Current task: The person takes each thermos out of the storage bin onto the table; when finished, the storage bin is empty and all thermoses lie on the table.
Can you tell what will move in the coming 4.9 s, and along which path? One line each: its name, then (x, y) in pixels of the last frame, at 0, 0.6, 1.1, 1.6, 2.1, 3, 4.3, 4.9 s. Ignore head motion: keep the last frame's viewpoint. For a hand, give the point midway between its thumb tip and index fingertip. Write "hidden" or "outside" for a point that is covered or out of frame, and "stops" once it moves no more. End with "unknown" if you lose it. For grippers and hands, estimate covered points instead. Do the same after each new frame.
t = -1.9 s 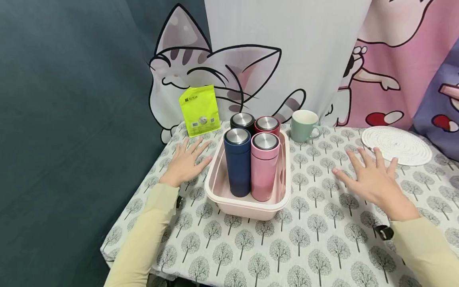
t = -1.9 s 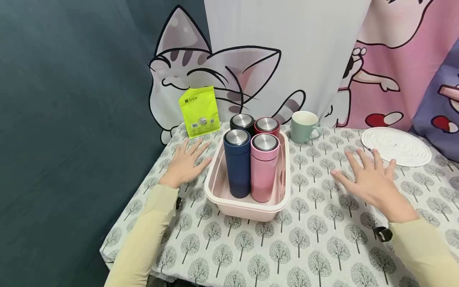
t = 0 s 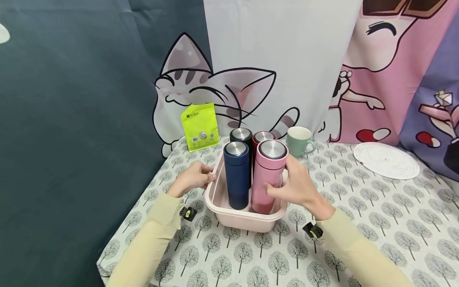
pink thermos: (268, 178) (278, 160) (289, 148) (306, 140) (319, 142) (313, 150) stops
right hand: (267, 170) (281, 155) (294, 143) (310, 136) (322, 137) (316, 147) (324, 145) (301, 150)

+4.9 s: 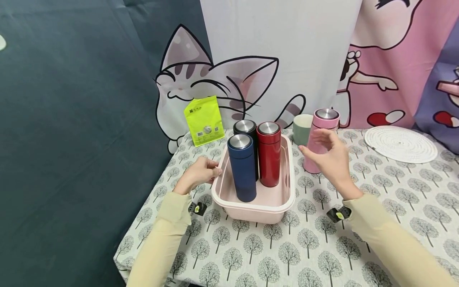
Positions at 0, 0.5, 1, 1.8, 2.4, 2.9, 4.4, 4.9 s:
red thermos: (269, 155) (269, 155) (271, 154) (286, 131) (310, 122) (338, 122) (357, 144) (358, 144)
right hand: (307, 140) (274, 143) (271, 144) (288, 126) (316, 118) (345, 116) (365, 134) (364, 134)

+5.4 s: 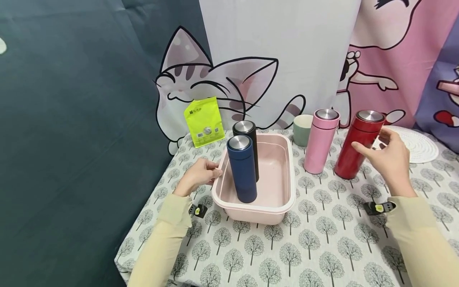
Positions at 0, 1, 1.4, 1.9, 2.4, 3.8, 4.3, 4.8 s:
navy blue thermos: (243, 170) (243, 170) (243, 170) (243, 170) (243, 170) (244, 171) (250, 166) (266, 153)
right hand: (368, 133) (360, 138) (331, 143) (296, 151) (266, 158) (243, 167) (250, 162) (266, 149)

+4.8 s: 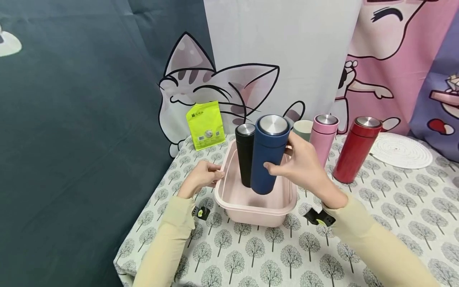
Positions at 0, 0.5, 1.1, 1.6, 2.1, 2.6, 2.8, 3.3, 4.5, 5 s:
navy blue thermos: (268, 155) (287, 136) (309, 128) (327, 139) (338, 149) (353, 156) (360, 158) (380, 158) (391, 152) (389, 150)
right hand: (269, 151) (286, 136) (310, 128) (327, 137) (340, 148) (355, 153) (363, 155) (385, 155) (399, 148) (413, 148)

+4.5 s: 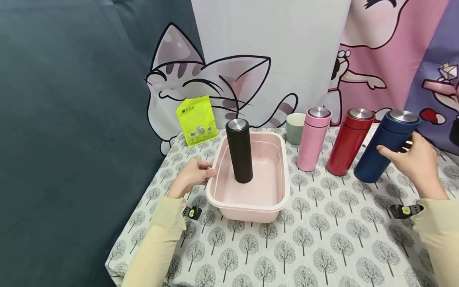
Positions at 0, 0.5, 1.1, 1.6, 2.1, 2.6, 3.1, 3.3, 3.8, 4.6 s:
right hand: (392, 140) (406, 140) (378, 139) (350, 137) (319, 136) (286, 137) (265, 139) (258, 140) (245, 142) (247, 141)

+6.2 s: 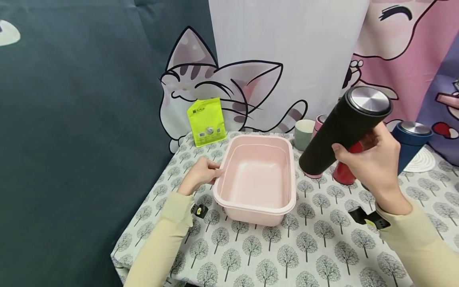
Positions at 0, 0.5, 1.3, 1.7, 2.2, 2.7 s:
black thermos: (342, 132) (357, 144) (381, 160) (399, 169) (428, 176) (444, 169)
right hand: (344, 131) (361, 142) (386, 161) (406, 166) (438, 170) (455, 162)

